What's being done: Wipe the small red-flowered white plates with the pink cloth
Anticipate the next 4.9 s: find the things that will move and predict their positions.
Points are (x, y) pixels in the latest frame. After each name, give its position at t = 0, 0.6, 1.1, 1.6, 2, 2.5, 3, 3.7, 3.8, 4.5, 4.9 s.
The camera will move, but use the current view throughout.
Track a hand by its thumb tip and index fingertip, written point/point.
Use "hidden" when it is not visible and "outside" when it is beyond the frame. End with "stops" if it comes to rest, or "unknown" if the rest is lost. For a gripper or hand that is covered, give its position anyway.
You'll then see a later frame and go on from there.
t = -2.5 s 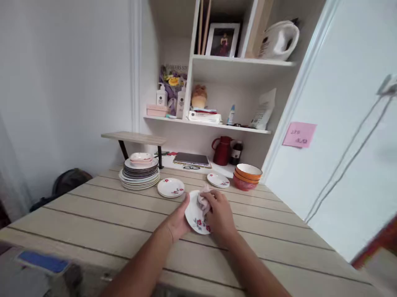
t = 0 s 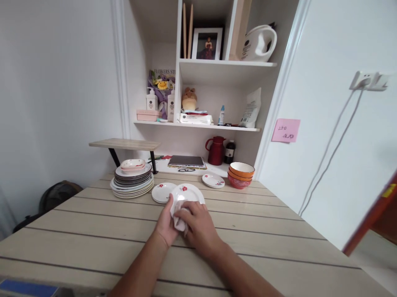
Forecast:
small white plate with red flowers: (187, 203) (187, 205) (182, 204) (194, 215) (191, 206) (187, 208) (195, 212) (197, 220) (193, 214) (191, 209) (183, 204)
pink cloth: (180, 217) (183, 216) (195, 212) (199, 202) (182, 216) (193, 212) (187, 210) (196, 206) (191, 205) (179, 221) (193, 210)
left hand: (176, 195)/(190, 196) (177, 196)/(190, 195) (172, 194)/(184, 191) (187, 199)/(199, 201) (181, 197)/(192, 196) (179, 196)/(191, 195) (183, 198)/(196, 198) (191, 202)/(202, 203) (185, 199)/(197, 200) (180, 198)/(191, 201) (171, 195)/(184, 191)
right hand: (186, 223)/(175, 215) (191, 222)/(178, 215) (204, 215)/(192, 208) (206, 208)/(196, 197) (188, 223)/(176, 217) (200, 215)/(190, 208) (192, 218)/(180, 208) (205, 211)/(194, 199) (198, 216)/(186, 205) (186, 224)/(174, 217) (201, 214)/(189, 206)

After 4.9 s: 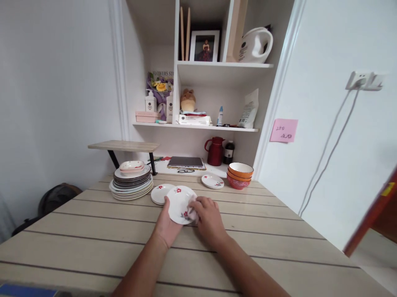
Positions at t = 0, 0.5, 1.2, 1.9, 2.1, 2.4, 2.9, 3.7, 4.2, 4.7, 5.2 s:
small white plate with red flowers: (182, 205) (181, 206) (184, 207) (184, 205) (193, 209) (186, 209) (180, 195) (189, 202) (213, 186) (218, 184) (213, 180)
pink cloth: (193, 211) (194, 213) (186, 222) (182, 223) (182, 228) (206, 205) (196, 224) (206, 230) stops
left hand: (171, 196)/(183, 192) (171, 197)/(183, 193) (176, 198)/(188, 197) (174, 196)/(187, 196) (181, 198)/(194, 199) (180, 199)/(185, 197) (177, 187)/(181, 185) (187, 192)/(193, 192) (185, 196)/(185, 194) (185, 196)/(187, 196) (186, 197)/(188, 197)
right hand: (200, 215)/(189, 207) (201, 216)/(190, 209) (192, 224)/(181, 218) (189, 225)/(177, 217) (188, 227)/(176, 219) (213, 210)/(203, 201) (203, 235)/(186, 206) (200, 200)/(199, 201) (219, 191)/(220, 194) (223, 189)/(222, 191) (220, 189)/(221, 188)

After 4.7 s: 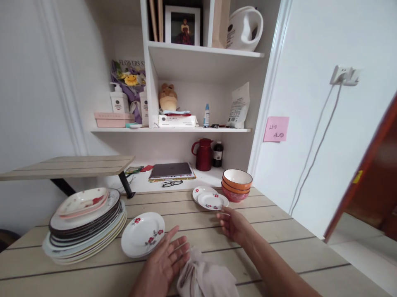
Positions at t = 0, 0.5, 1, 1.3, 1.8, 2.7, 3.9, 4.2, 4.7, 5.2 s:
small white plate with red flowers: (213, 201) (206, 196) stops
pink cloth: (205, 277) (205, 277) (205, 277) (205, 277) (205, 277) (205, 277) (205, 277) (205, 277) (205, 277) (199, 247)
small white plate with red flowers: (143, 233) (143, 233) (143, 233) (143, 233) (142, 234) (180, 222) (165, 237) (153, 230) (150, 227) (164, 237)
left hand: (173, 237)/(175, 229) (173, 239)/(177, 232) (172, 243)/(179, 242) (132, 247)/(138, 234) (146, 250)/(154, 239) (140, 241)/(142, 232) (161, 235)/(164, 224) (148, 233)/(147, 221) (144, 229)/(145, 217) (159, 238)/(160, 225)
right hand: (220, 208)/(219, 211) (217, 211)/(218, 208) (185, 231)/(184, 230) (166, 222)/(165, 224) (158, 219)/(165, 222) (189, 222)/(198, 219) (186, 214)/(187, 217) (183, 218)/(183, 218) (198, 233)/(190, 216) (207, 256)/(201, 253)

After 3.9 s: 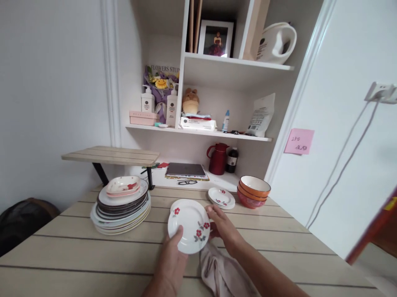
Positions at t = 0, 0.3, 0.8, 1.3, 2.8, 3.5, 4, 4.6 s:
pink cloth: (225, 272) (225, 272) (225, 272) (215, 242) (209, 233) (208, 233) (207, 240) (212, 237)
small white plate with red flowers: (189, 226) (178, 218) (175, 216) (187, 226) (212, 238) (215, 238) (214, 236) (208, 232)
left hand: (186, 223)/(186, 215) (174, 220)/(171, 211) (170, 217)/(169, 207) (183, 226)/(183, 215) (207, 226)/(213, 221) (207, 226)/(215, 223) (206, 226)/(216, 226) (202, 224)/(212, 220)
right hand: (208, 209)/(207, 213) (201, 214)/(201, 214) (218, 228)/(211, 212) (226, 249)/(220, 247) (216, 235)/(205, 228) (216, 236)/(210, 238) (221, 252)/(204, 239) (219, 244)/(211, 234)

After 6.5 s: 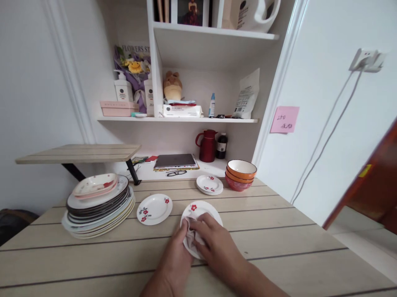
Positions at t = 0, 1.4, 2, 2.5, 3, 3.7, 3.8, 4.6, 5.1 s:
pink cloth: (192, 233) (204, 220) (202, 225) (209, 214) (193, 233) (192, 255) (192, 254) (209, 213) (201, 215)
small white plate with red flowers: (202, 229) (190, 222) (194, 225) (204, 232) (203, 233) (204, 231) (204, 231) (202, 233) (203, 236)
left hand: (189, 218)/(197, 213) (185, 217)/(184, 206) (187, 218)/(190, 210) (194, 221)/(199, 211) (181, 218)/(202, 218) (194, 223)/(197, 219) (194, 223)/(196, 218) (198, 226)/(196, 213) (201, 229)/(200, 213)
right hand: (200, 239)/(188, 224) (210, 225)/(201, 213) (206, 230)/(201, 223) (213, 217)/(208, 200) (197, 246)/(186, 241) (198, 261)/(184, 261) (199, 260)/(185, 259) (212, 217)/(206, 203) (205, 222)/(194, 211)

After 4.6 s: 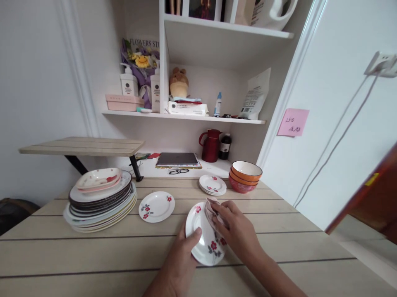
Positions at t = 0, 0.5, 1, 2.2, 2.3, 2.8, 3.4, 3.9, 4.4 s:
pink cloth: (213, 214) (205, 215) (196, 230) (201, 235) (205, 228) (205, 236) (202, 244) (216, 220) (201, 236)
small white plate with red flowers: (206, 233) (207, 237) (194, 222) (203, 232) (209, 238) (214, 245) (187, 220) (209, 239) (210, 239)
left hand: (203, 226)/(199, 212) (206, 229)/(204, 213) (189, 216)/(194, 208) (196, 219)/(207, 216) (200, 221)/(210, 217) (201, 225)/(214, 220) (184, 215)/(183, 205) (200, 225)/(205, 215) (191, 219)/(212, 218)
right hand: (217, 217)/(210, 203) (209, 223)/(198, 210) (202, 238)/(197, 236) (202, 233)/(200, 230) (206, 225)/(204, 219) (200, 233)/(194, 227) (201, 243)/(195, 237) (215, 218)/(211, 211) (199, 236)/(192, 226)

